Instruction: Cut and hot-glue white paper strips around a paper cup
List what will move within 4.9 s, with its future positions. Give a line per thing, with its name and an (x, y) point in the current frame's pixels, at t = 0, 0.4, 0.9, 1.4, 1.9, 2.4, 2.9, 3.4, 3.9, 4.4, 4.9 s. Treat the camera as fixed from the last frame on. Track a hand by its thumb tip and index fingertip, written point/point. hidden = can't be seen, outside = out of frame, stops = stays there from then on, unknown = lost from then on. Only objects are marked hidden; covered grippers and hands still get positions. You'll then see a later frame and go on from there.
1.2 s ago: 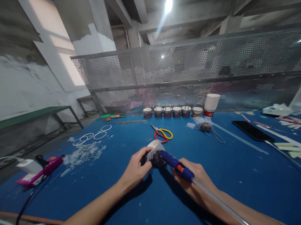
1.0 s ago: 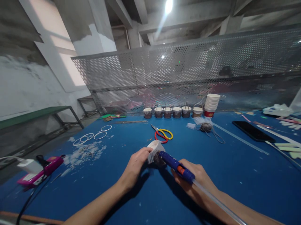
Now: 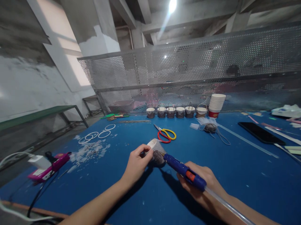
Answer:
blue hot glue gun: (185, 172) (186, 171) (190, 167) (192, 163) (192, 162) (193, 161) (197, 157) (196, 158) (195, 158) stops
left hand: (152, 150)/(151, 156) (154, 154)/(155, 152) (163, 163)/(163, 156) (167, 171)/(165, 159) (166, 170)/(168, 155) (168, 184)/(169, 162) (132, 140)/(128, 151) (146, 153)/(155, 152) (149, 155)/(157, 154) (128, 140)/(130, 151) (158, 154)/(160, 155)
right hand: (182, 174)/(183, 180) (182, 173)/(183, 180) (184, 168)/(185, 175) (186, 165)/(188, 171) (187, 164)/(191, 172) (188, 163)/(191, 169) (190, 160)/(196, 168) (190, 161)/(193, 168) (188, 160)/(194, 168) stops

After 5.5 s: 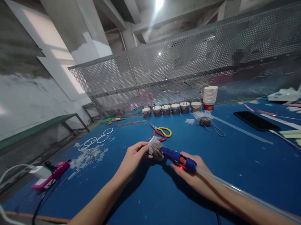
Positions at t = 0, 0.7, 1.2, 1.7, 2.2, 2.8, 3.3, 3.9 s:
left hand: (152, 145)/(155, 147) (154, 151)/(157, 151) (154, 152)/(156, 152) (154, 153)/(157, 154) (154, 153)/(157, 153) (154, 152)/(156, 154) (153, 149)/(155, 153) (153, 150)/(155, 154)

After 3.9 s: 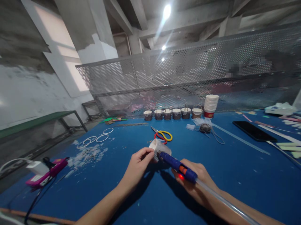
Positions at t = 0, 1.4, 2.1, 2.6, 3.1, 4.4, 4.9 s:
paper cup wrapped with white strip: (159, 151) (153, 152) (154, 150) (156, 153) stops
blue hot glue gun: (179, 166) (188, 163) (189, 161) (192, 153) (191, 151) (193, 153) (195, 155)
left hand: (155, 152)/(157, 156) (153, 162)/(160, 157) (167, 170)/(163, 157) (140, 160)/(139, 164) (119, 145)/(113, 153) (140, 147)/(135, 146) (106, 140)/(105, 153)
right hand: (175, 171)/(178, 177) (180, 165)/(188, 177) (181, 163)/(187, 172) (183, 156)/(192, 166) (182, 154)/(192, 165) (182, 157)/(194, 169) unknown

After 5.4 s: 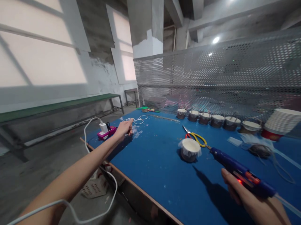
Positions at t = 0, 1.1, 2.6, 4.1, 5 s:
paper cup wrapped with white strip: (190, 149) (190, 149) (195, 148) (199, 144) (201, 147)
blue hot glue gun: (242, 173) (236, 170) (237, 166) (219, 167) (218, 169)
left hand: (136, 122)/(132, 126) (125, 122)/(127, 123) (193, 149)/(196, 151) (192, 143)/(190, 145) (193, 145)/(194, 147)
right hand: (222, 173)/(237, 190) (220, 166)/(228, 181) (220, 163)/(227, 177) (207, 168)/(208, 175) (207, 169)/(209, 177)

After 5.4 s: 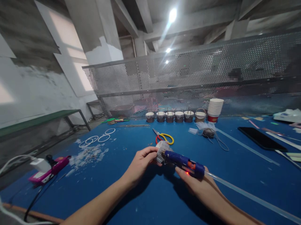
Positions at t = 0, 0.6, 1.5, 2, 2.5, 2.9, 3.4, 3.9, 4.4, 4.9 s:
blue hot glue gun: (185, 164) (184, 165) (183, 168) (183, 168) (187, 166) (190, 165) (190, 165) (193, 161) (194, 159) (201, 155)
left hand: (160, 153)/(163, 153) (161, 153)/(163, 153) (160, 154)/(162, 154) (159, 154)/(162, 154) (158, 150)/(160, 153) (158, 149)/(157, 154) (157, 155)/(158, 157) (166, 167)/(164, 160) (167, 165)/(166, 165) (155, 158)/(163, 159)
right hand: (177, 168)/(181, 177) (176, 168)/(182, 178) (176, 171)/(184, 183) (177, 171)/(184, 183) (179, 168)/(187, 179) (179, 168)/(186, 178) (180, 168)/(188, 178) (183, 164)/(191, 174) (183, 161)/(189, 170) (189, 159)/(193, 175)

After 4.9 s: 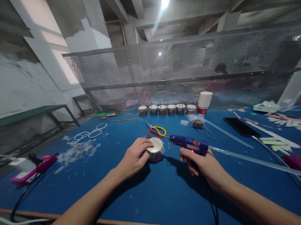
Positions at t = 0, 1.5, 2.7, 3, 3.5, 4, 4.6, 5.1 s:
paper cup wrapped with white strip: (156, 149) (151, 143) (153, 146) (152, 146) (154, 149) (155, 148) stops
blue hot glue gun: (189, 144) (187, 152) (174, 152) (176, 152) (176, 153) stops
left hand: (147, 150)/(155, 150) (148, 146)/(152, 146) (150, 142)/(150, 145) (154, 150)/(149, 145) (151, 146)/(147, 147) (153, 146)/(149, 147) (154, 149)/(149, 148) (154, 151)/(149, 149)
right hand: (179, 148)/(182, 162) (179, 154)/(180, 168) (165, 155)/(167, 169) (167, 154)/(168, 168) (166, 155)/(168, 170) (164, 155)/(166, 170) (166, 155)/(168, 169) (166, 158)/(171, 166)

